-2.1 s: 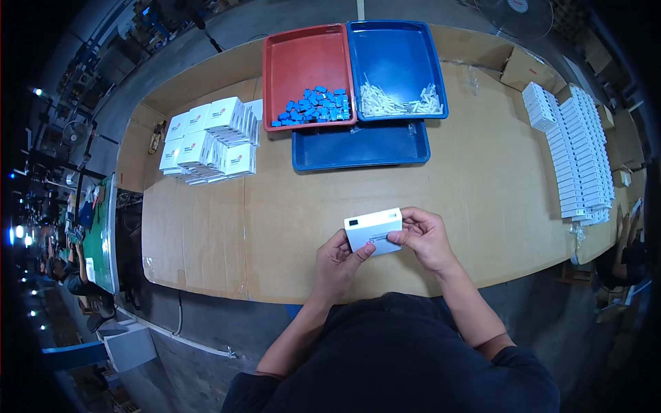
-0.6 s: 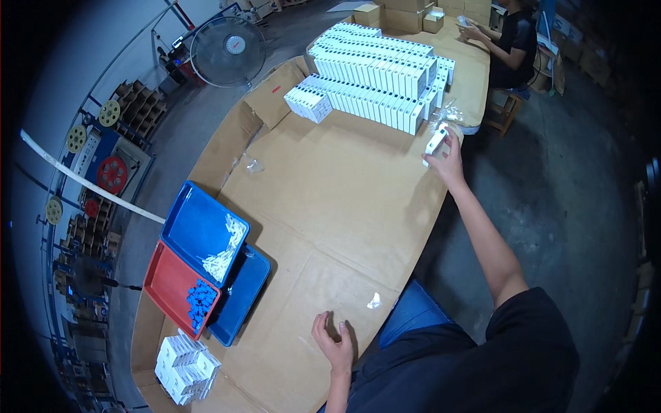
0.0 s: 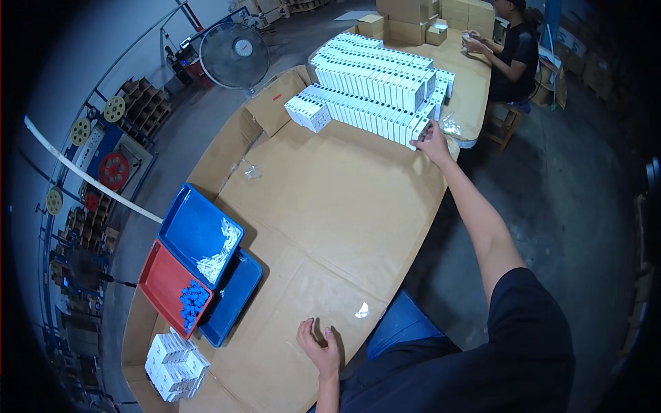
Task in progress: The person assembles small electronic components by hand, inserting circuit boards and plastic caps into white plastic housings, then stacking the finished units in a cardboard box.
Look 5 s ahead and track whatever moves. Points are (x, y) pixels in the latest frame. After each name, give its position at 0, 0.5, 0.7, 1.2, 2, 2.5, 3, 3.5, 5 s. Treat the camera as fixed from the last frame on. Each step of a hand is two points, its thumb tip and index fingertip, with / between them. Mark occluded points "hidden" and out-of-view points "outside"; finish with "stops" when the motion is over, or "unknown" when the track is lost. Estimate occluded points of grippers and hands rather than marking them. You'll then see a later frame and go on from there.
white square housing cover: (174, 331) (174, 331) (174, 331) (174, 331) (174, 331) (160, 329) (145, 326) (129, 322) (328, 384)
white slotted housing base: hidden hidden hidden hidden hidden hidden hidden (125, 314) (320, 393)
left hand: (327, 330)/(313, 321) (326, 330)/(312, 322) (329, 329)/(313, 321) (305, 345)/(291, 341) (270, 396)/(260, 399) (273, 395)/(263, 398) (272, 395)/(262, 398) (270, 396)/(261, 398) (310, 393)/(322, 374)
right hand: (409, 142)/(430, 120) (407, 144)/(421, 136) (416, 147)/(421, 138) (372, 292)/(368, 288) (158, 314)/(153, 312) (176, 308)/(174, 307) (181, 305)/(179, 301) (137, 311)/(131, 305) (338, 409)/(308, 390)

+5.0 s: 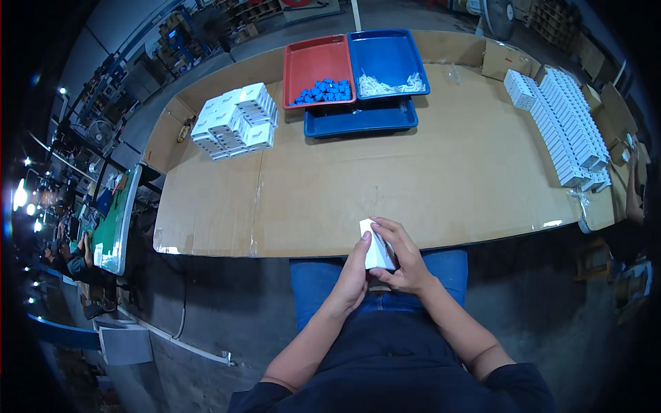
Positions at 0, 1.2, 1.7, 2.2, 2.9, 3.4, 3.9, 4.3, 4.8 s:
white square housing cover: (381, 246) (380, 230) (376, 230) (362, 225) (361, 223) (354, 234) (345, 229) (347, 235) (351, 235)
white slotted housing base: (371, 244) (372, 225) (367, 226) (354, 222) (353, 224) (348, 233) (339, 230) (340, 235) (342, 237)
left hand: (364, 234)/(381, 235) (368, 220)/(385, 228) (361, 222)/(377, 226) (357, 222)/(344, 202) (358, 228)/(348, 206) (359, 246)/(338, 208) (350, 237)/(331, 206) (337, 243)/(333, 209) (335, 247)/(335, 212)
right hand: (367, 274)/(372, 227) (377, 240)/(375, 208) (379, 237)/(369, 208) (364, 239)/(360, 217) (365, 241)/(360, 217) (359, 239)/(356, 223) (345, 238)/(344, 216) (345, 243)/(345, 217) (350, 242)/(348, 221)

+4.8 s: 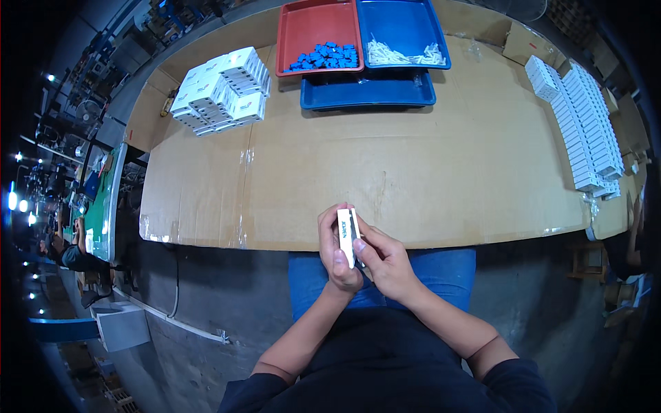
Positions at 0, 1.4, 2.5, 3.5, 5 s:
white square housing cover: (356, 233) (386, 241) (370, 221) (367, 225) (372, 226)
white slotted housing base: (346, 237) (372, 239) (362, 225) (359, 228) (366, 227)
left hand: (339, 254)/(338, 205) (361, 228)/(389, 226) (385, 240)/(342, 204) (364, 228)/(349, 205) (365, 243)/(358, 206)
right hand: (356, 244)/(353, 216) (382, 276)/(379, 217) (382, 255)/(378, 219) (379, 247)/(376, 222) (371, 258)/(380, 215)

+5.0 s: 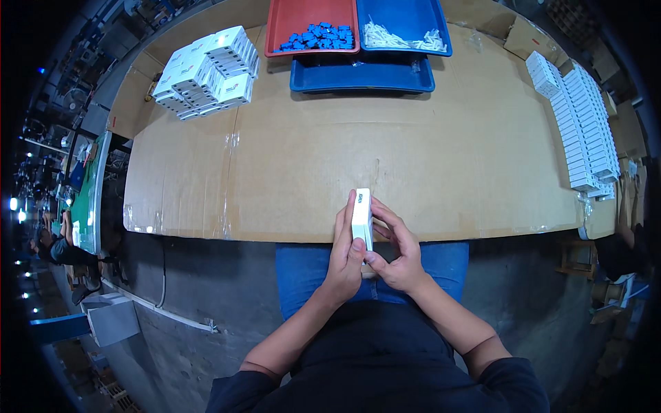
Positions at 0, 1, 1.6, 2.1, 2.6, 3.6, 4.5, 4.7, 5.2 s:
white square housing cover: (365, 219) (360, 224) (359, 235) (355, 239) (351, 243) (366, 240) (380, 240) (411, 205) (398, 186)
white slotted housing base: (357, 220) (353, 226) (350, 237) (346, 240) (341, 242) (347, 243) (361, 244) (362, 235) (326, 206)
left hand: (357, 238)/(349, 196) (357, 246)/(347, 200) (363, 268)/(347, 203) (344, 262)/(345, 210) (331, 256)/(344, 213) (331, 218)/(372, 215) (337, 222)/(378, 220) (330, 216)/(374, 214) (306, 195)/(323, 181)
right hand: (363, 253)/(373, 207) (377, 238)/(374, 202) (360, 235)/(357, 215) (355, 241)/(352, 217) (354, 244)/(349, 220) (362, 270)/(367, 210) (388, 267)/(386, 208) (435, 208)/(403, 186) (394, 192)/(410, 189)

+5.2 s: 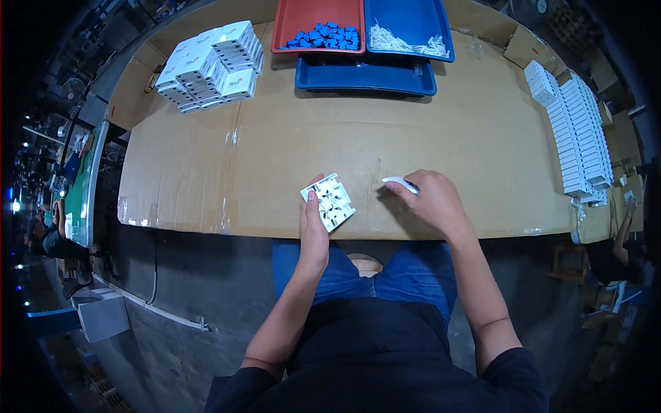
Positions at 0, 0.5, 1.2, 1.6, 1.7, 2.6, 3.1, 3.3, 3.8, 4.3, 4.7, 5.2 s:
white square housing cover: (401, 185) (409, 181) (399, 172) stops
white slotted housing base: (329, 202) (333, 189) (342, 176) stops
small clear plastic bag: (417, 70) (417, 70) (417, 70) (417, 70) (417, 70) hidden hidden (411, 68) (368, 172) (360, 189) (356, 202) (370, 207)
left hand: (309, 191)/(325, 179) (331, 196)/(315, 180) (347, 198)/(329, 164) (349, 197)/(334, 169) (348, 197)/(333, 170) (350, 195)/(336, 170) (351, 194)/(336, 170) (351, 195)/(336, 170) (351, 179)/(364, 171) (346, 181)/(362, 171) (336, 190)/(352, 178) (351, 197)/(364, 184)
right hand: (395, 191)/(410, 189) (410, 167)/(409, 159) (409, 192)/(404, 178) (410, 191)/(401, 182) (411, 172)/(403, 162) (424, 72)/(426, 73) (419, 77)/(418, 76) (416, 73)/(414, 72) (387, 177)/(384, 173) (370, 194)/(364, 193) (371, 200)/(362, 203) (379, 195)/(365, 201)

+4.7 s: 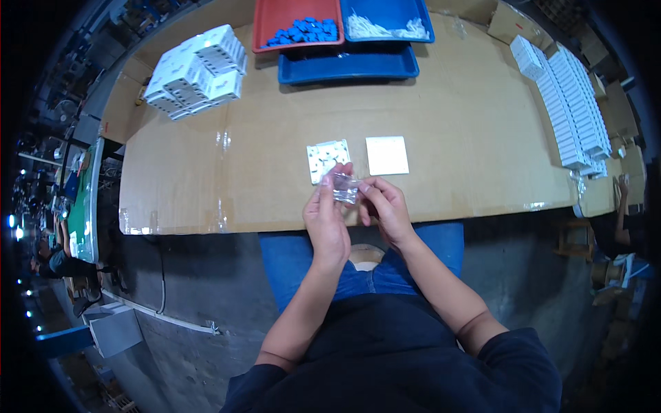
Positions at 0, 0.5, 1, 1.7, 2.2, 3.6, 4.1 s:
small clear plastic bag: (344, 187) (359, 191) (354, 185) (367, 216) (372, 208) hidden (361, 196)
left hand: (325, 178)/(340, 165) (340, 183)/(353, 170) (349, 189)/(351, 178) (367, 224)/(370, 213) (362, 204)/(376, 204) (372, 214)/(391, 222) (346, 176)/(373, 183)
right hand: (362, 185)/(353, 189) (369, 180)/(356, 188) (370, 180)/(365, 181) (377, 217)/(375, 212) (378, 216)/(379, 213) (374, 218)/(364, 223) (413, 113)/(408, 116)

